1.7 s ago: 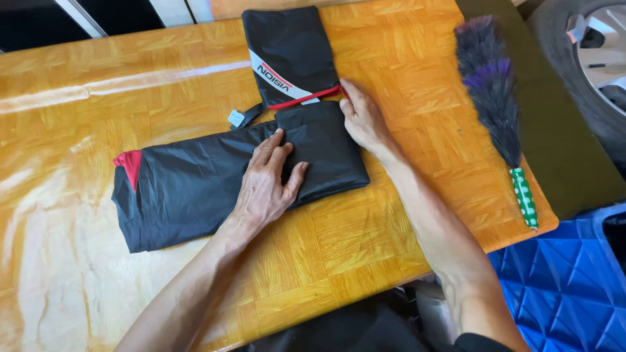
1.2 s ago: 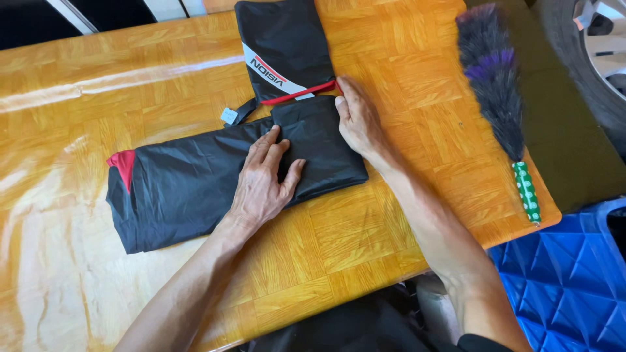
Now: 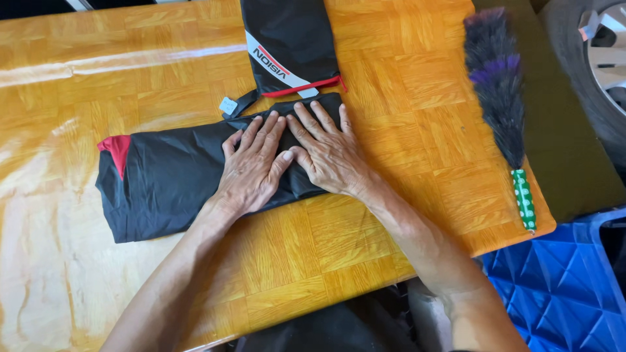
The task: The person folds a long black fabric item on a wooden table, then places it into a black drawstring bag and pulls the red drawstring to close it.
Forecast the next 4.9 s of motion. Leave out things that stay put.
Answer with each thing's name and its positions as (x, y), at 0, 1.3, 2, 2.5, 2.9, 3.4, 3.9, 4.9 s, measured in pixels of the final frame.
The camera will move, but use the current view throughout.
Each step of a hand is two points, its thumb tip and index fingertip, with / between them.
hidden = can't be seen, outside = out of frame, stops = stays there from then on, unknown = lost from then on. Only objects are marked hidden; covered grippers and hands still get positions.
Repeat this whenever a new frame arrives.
black folded fabric with red patch: (229, 170) (228, 170) (231, 171) (234, 168) (237, 167) (232, 168) (242, 163) (230, 170)
left hand: (292, 155)/(282, 121) (293, 157)/(283, 121) (293, 158)/(284, 121) (276, 120)/(267, 101) (164, 205)/(75, 199) (170, 225)/(102, 248) (198, 182)/(162, 180) (43, 182)/(127, 165)
right hand: (293, 150)/(288, 118) (284, 189)/(293, 118) (283, 161)/(291, 122) (280, 170)/(288, 125) stops

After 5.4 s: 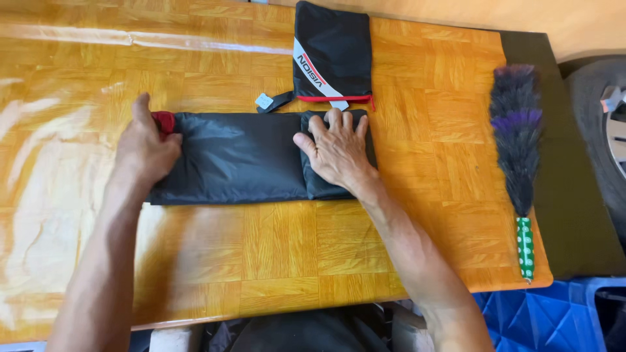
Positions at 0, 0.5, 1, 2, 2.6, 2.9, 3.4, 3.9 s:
black folded fabric with red patch: (260, 157) (256, 156) (255, 157) (266, 156) (253, 156) (251, 156) (282, 154) (293, 155)
left hand: (176, 137)/(141, 95) (292, 169)/(288, 133) (272, 142)/(260, 114) (200, 107)/(144, 102) (159, 176)/(150, 171) (222, 155)/(183, 153) (222, 174)/(212, 164) (243, 175)/(249, 164)
right hand: (296, 138)/(317, 132) (300, 141)/(316, 132) (281, 172)/(276, 131) (282, 176)/(280, 132) stops

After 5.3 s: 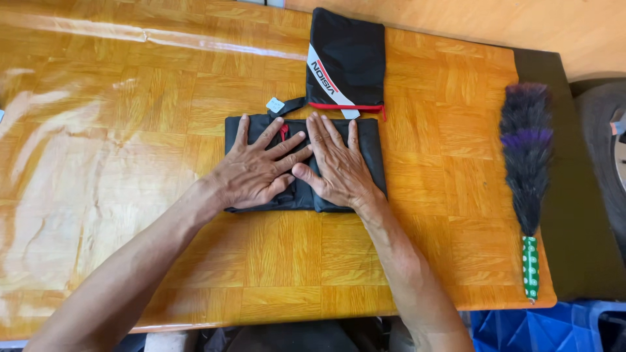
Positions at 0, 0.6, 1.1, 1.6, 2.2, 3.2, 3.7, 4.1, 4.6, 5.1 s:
black folded fabric with red patch: (304, 163) (326, 178) (322, 177) (328, 176) (330, 171) (308, 167) (294, 167) (286, 166) (285, 166) (280, 169)
left hand: (290, 177)/(313, 146) (339, 209)/(346, 159) (340, 208)/(341, 163) (341, 210)/(342, 162) (332, 204)/(337, 161) (307, 193)/(306, 163) (302, 192)/(287, 177) (286, 208)/(292, 176) (285, 218)/(285, 166) (268, 221)/(251, 112)
right hand: (292, 170)/(307, 119) (324, 179)/(335, 130) (340, 172)/(369, 141) (381, 183)/(429, 153) (323, 209)/(352, 187) (321, 219)/(334, 212) (317, 211)/(330, 169) (311, 216)/(310, 170) (299, 212)/(303, 166) (310, 220)/(286, 173)

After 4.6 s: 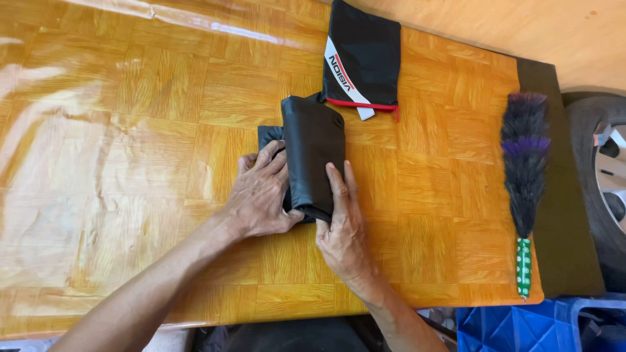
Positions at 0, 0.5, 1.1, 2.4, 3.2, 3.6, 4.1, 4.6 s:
black folded fabric with red patch: (305, 162) (303, 166) (302, 168) (349, 127) (342, 175) (335, 175) (339, 149) (343, 173)
left hand: (301, 215)/(302, 162) (291, 219)/(275, 104) (297, 174)/(272, 158) (329, 160)/(313, 95) (343, 218)/(311, 114) (337, 201)/(306, 110) (356, 197)/(339, 152) (335, 193)/(324, 144)
right hand: (318, 210)/(329, 164) (327, 218)/(310, 170) (313, 233)/(331, 161) (372, 150)/(466, 122) (364, 201)/(374, 157) (353, 191)/(368, 164) (345, 200)/(354, 167) (375, 184)/(411, 159)

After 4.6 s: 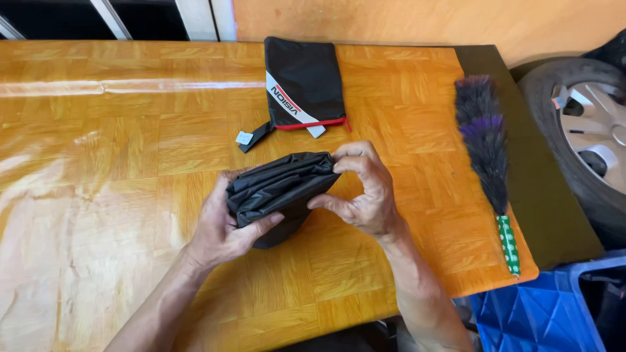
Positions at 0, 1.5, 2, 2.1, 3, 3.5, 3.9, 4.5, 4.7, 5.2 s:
black folded fabric with red patch: (280, 196) (275, 205) (274, 212) (282, 211) (276, 207) (264, 203) (262, 199) (282, 207) (284, 207) (277, 205)
left hand: (282, 215)/(261, 173) (266, 218)/(267, 177) (263, 210)/(264, 194) (267, 214)/(267, 201) (259, 183)/(247, 176) (248, 202)/(236, 172) (241, 194)/(231, 163) (251, 170)/(235, 145) (252, 168)/(260, 144) (249, 168)/(255, 149)
right hand: (309, 200)/(336, 169) (238, 232)/(262, 213) (225, 216)/(225, 184) (214, 215)/(238, 192) (296, 131)/(311, 167) (295, 193)/(293, 179) (285, 198)/(310, 157) (292, 140)/(305, 134) (284, 142)/(301, 135) (254, 185)/(267, 149)

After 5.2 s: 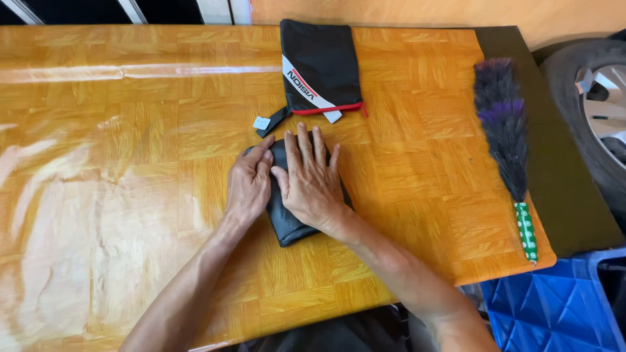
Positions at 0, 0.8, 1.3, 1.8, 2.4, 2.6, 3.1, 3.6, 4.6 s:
black folded fabric with red patch: (296, 190) (298, 171) (303, 187) stops
left hand: (269, 152)/(274, 133) (273, 162)/(266, 138) (289, 174)/(223, 115) (301, 164)/(279, 125) (326, 187)/(304, 147) (327, 187)/(304, 146) (306, 179)/(286, 150) (297, 175)/(271, 133) (334, 184)/(295, 138)
right hand: (274, 169)/(287, 133) (278, 227)/(285, 165) (318, 177)/(327, 139) (320, 134)/(328, 150) (311, 135)/(327, 145) (309, 135)/(326, 146) (325, 156)/(330, 147) (322, 162)/(324, 144) (309, 137)/(326, 141)

